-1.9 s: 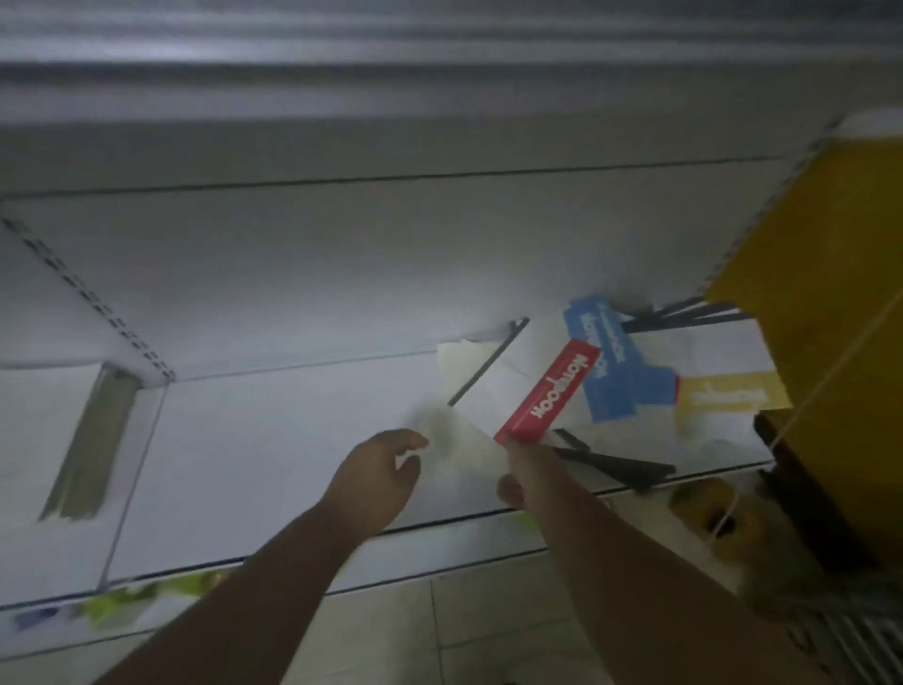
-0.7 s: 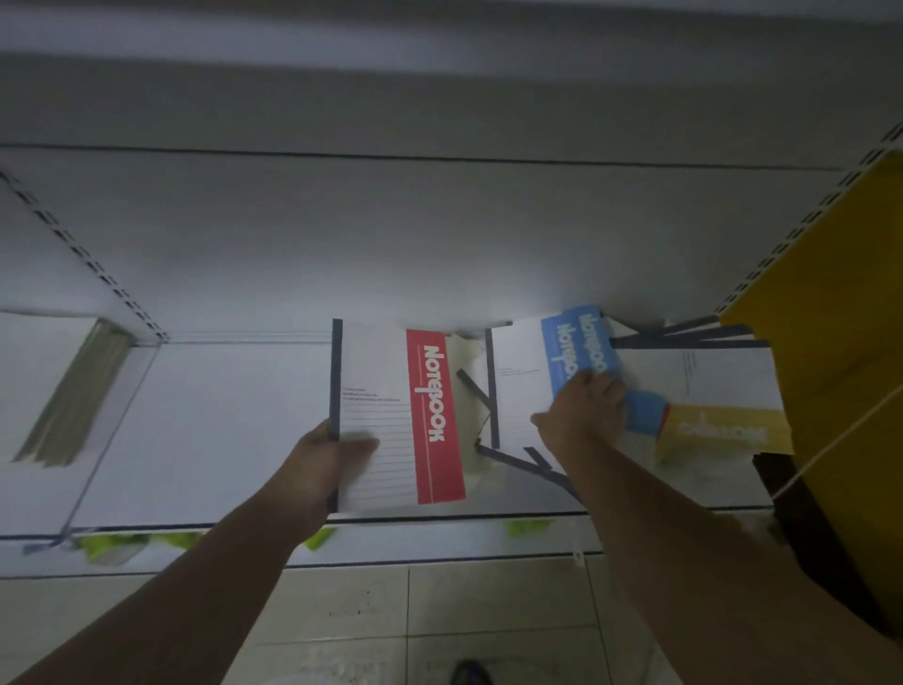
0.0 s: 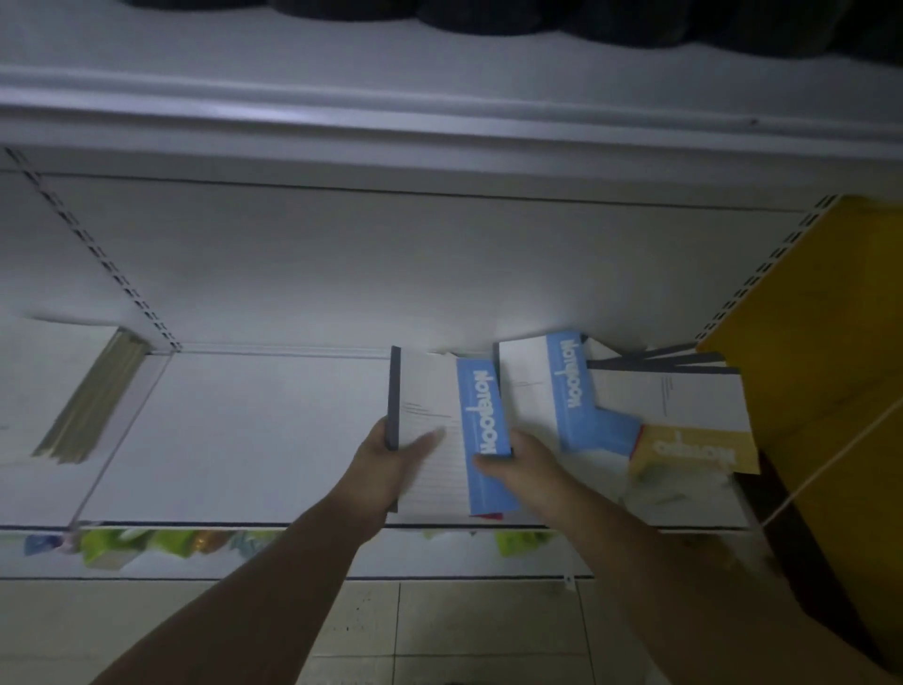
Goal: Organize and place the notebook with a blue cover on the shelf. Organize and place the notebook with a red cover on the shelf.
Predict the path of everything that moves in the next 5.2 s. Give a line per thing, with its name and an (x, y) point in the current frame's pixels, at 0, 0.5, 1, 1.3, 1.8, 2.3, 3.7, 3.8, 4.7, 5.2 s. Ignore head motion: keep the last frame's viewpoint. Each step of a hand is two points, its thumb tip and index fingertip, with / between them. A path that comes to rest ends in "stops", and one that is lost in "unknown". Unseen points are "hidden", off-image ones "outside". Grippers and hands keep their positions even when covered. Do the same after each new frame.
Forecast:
blue-striped notebook: (451, 435) (444, 422) (365, 417) hidden hidden hidden hidden hidden hidden hidden
blue-striped notebook: (545, 391) (545, 399) (493, 367) (153, 463) outside outside outside outside hidden hidden
left hand: (435, 433)/(426, 422) (425, 440)/(419, 414) (335, 419)/(339, 412) (188, 446)/(182, 441) outside outside outside outside outside (295, 420)/(339, 371)
right hand: (470, 455)/(471, 449) (551, 430)/(589, 396) (533, 385)/(530, 374) (300, 450)/(306, 441) outside outside outside outside outside outside/(397, 623)

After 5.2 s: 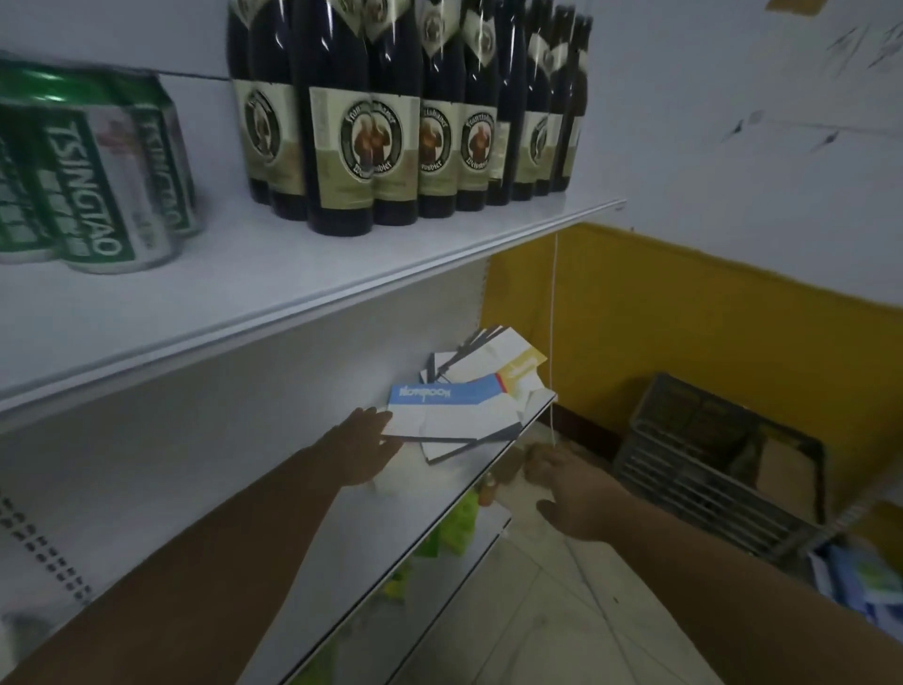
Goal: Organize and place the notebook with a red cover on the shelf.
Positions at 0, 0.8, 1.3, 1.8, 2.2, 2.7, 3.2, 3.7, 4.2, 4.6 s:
blue-striped notebook: (449, 410) (431, 415) (432, 421) (410, 446) (395, 463) (381, 447) (329, 447) (319, 460) hidden hidden
blue-striped notebook: hidden hidden hidden (466, 406) (450, 411) (412, 416) (395, 465) (391, 476) hidden hidden
blue-striped notebook: hidden hidden hidden hidden hidden (463, 396) (445, 410) (397, 415) (364, 474) (246, 614)
left hand: (400, 435)/(387, 407) (397, 463)/(406, 458) (439, 462)/(440, 458) (430, 453)/(417, 439) (419, 471)/(400, 461) (411, 439)/(408, 436) (396, 476)/(387, 472) (387, 481)/(376, 484) (358, 489)/(342, 480) (240, 673)/(213, 670)
right hand: (531, 499)/(520, 465) (457, 417)/(464, 378) (458, 395)/(459, 386) (470, 442)/(460, 424) (459, 444)/(440, 421) (430, 426)/(418, 427) (459, 449)/(444, 425) (428, 430)/(410, 423) (391, 453)/(375, 436) (256, 586)/(243, 600)

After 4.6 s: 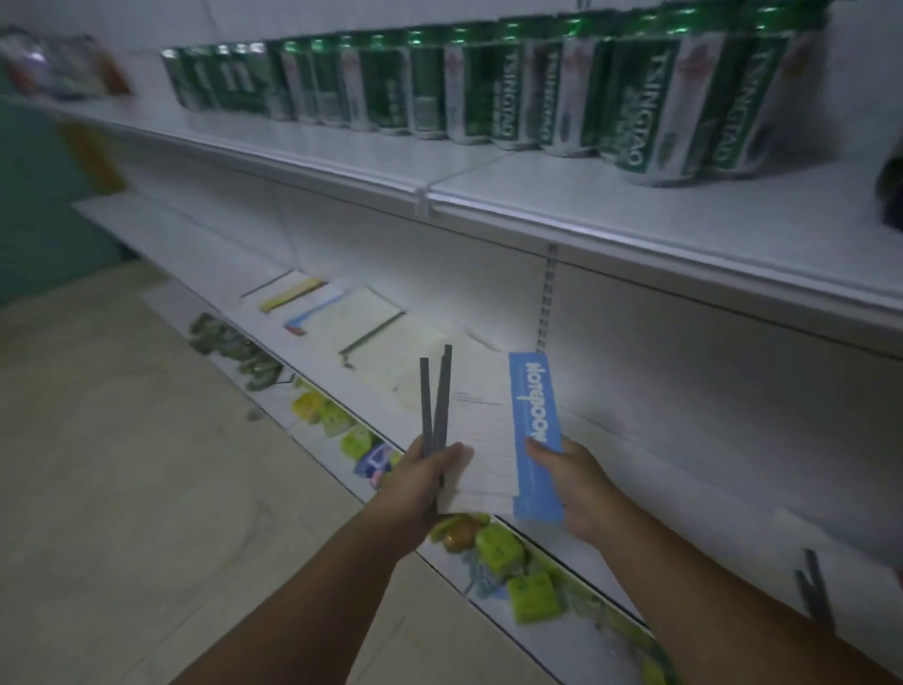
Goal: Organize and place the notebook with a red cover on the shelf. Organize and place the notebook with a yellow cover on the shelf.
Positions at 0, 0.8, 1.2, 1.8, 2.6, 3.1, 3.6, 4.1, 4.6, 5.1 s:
blue-striped notebook: (497, 435) (151, 356) (166, 310) (222, 292) (271, 289) stops
red-striped notebook: outside outside outside outside outside outside outside outside (896, 649) (848, 616)
left hand: (467, 448)/(468, 434) (133, 378)/(143, 359) (147, 324)/(151, 321) (195, 291)/(207, 289) (251, 264)/(263, 263) (246, 303)/(290, 289) (372, 432)/(435, 413) (707, 582)/(749, 560) (792, 648)/(813, 658) (778, 622)/(783, 624)
right hand: (523, 441)/(516, 441) (196, 361)/(197, 360) (199, 318)/(197, 310) (233, 300)/(238, 291) (250, 293)/(275, 276) (228, 362)/(272, 337) (304, 570)/(384, 550) outside outside (849, 664)/(838, 645)

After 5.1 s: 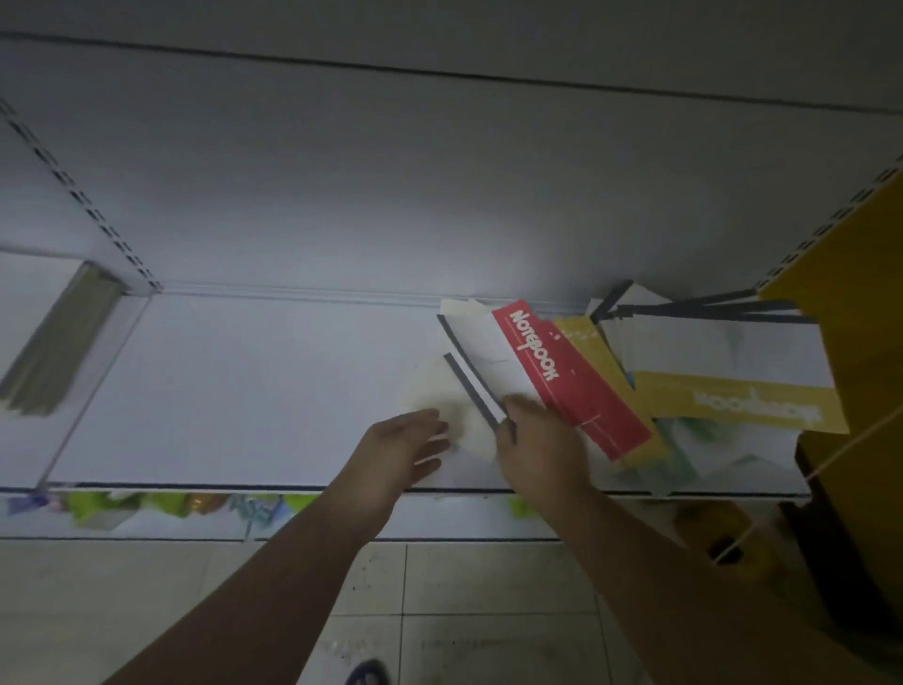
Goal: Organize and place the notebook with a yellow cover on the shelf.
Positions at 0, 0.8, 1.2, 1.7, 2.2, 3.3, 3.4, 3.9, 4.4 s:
red-striped notebook: (511, 367) (391, 386) (453, 349) (391, 347) hidden hidden hidden hidden hidden
red-striped notebook: (593, 417) (528, 380) (402, 355) (319, 383) hidden hidden hidden hidden hidden
red-striped notebook: hidden hidden (545, 399) (521, 389) (283, 344) hidden hidden outside outside
left hand: (438, 419)/(448, 415) (367, 411)/(374, 369) (416, 396)/(416, 374) (339, 414)/(324, 387) (267, 357)/(291, 357) outside outside outside outside
right hand: (501, 415)/(497, 401) (499, 418)/(499, 421) (399, 442)/(388, 437) (483, 442)/(486, 416) (255, 502)/(292, 438) outside outside outside outside

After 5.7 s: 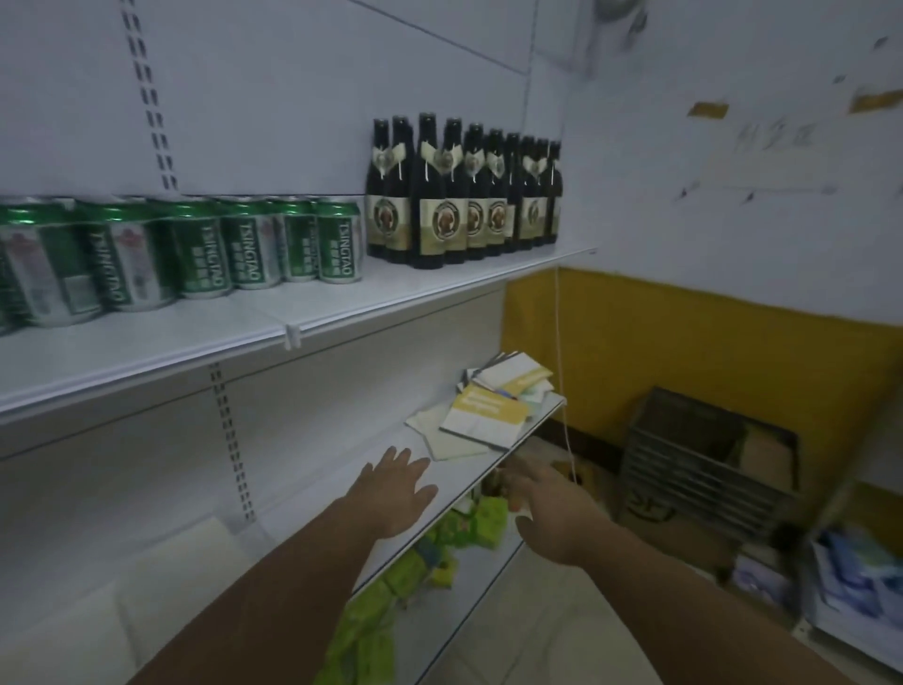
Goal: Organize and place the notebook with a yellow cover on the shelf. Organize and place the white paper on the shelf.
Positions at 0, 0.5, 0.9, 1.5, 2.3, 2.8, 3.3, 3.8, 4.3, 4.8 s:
yellow-striped notebook: (484, 417) (484, 417) (484, 417) (485, 425) (437, 437) (446, 446) (413, 451) hidden hidden hidden
yellow-striped notebook: hidden hidden hidden hidden (487, 415) (481, 407) (460, 428) (453, 444) hidden hidden
yellow-striped notebook: hidden hidden hidden hidden hidden (489, 389) (489, 389) (470, 394) (484, 423) (473, 516)
left hand: (435, 480)/(426, 449) (507, 416)/(489, 409) (505, 398)/(490, 393) (475, 426)/(478, 422) (454, 427)/(444, 424) (467, 429)/(448, 433) (460, 436)/(450, 435) (451, 451)/(431, 445) (475, 454)/(453, 453) (476, 561)/(433, 583)
right hand: (515, 511)/(503, 472) (572, 431)/(563, 408) (569, 397)/(560, 390) (536, 458)/(509, 444) (511, 442)/(487, 428) (495, 426)/(486, 424) (495, 429)/(468, 420) (496, 414)/(477, 408) (513, 426)/(483, 442) (452, 498)/(444, 511)

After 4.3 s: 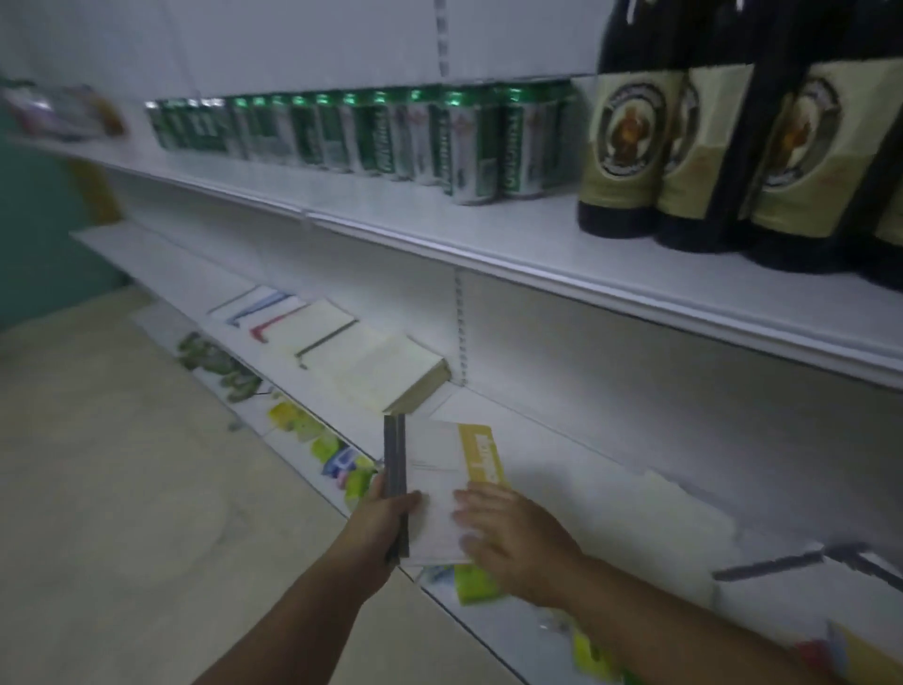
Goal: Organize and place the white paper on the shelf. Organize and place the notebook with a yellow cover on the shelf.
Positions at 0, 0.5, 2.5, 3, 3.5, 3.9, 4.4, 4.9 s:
yellow-striped notebook: (449, 483) (209, 435) (157, 296) (187, 280) (214, 284) (168, 250) hidden hidden
left hand: (421, 494)/(418, 465) (174, 447)/(178, 422) (144, 323)/(135, 328) (191, 297)/(202, 298) (228, 289)/(233, 299) (194, 266)/(230, 278) (168, 350)/(208, 343) (366, 414)/(414, 405)
right hand: (451, 534)/(451, 506) (270, 434)/(264, 432) (190, 301)/(187, 296) (217, 297)/(209, 293) (228, 288)/(243, 288) (196, 317)/(224, 299) (118, 414)/(158, 397) (325, 482)/(383, 465)

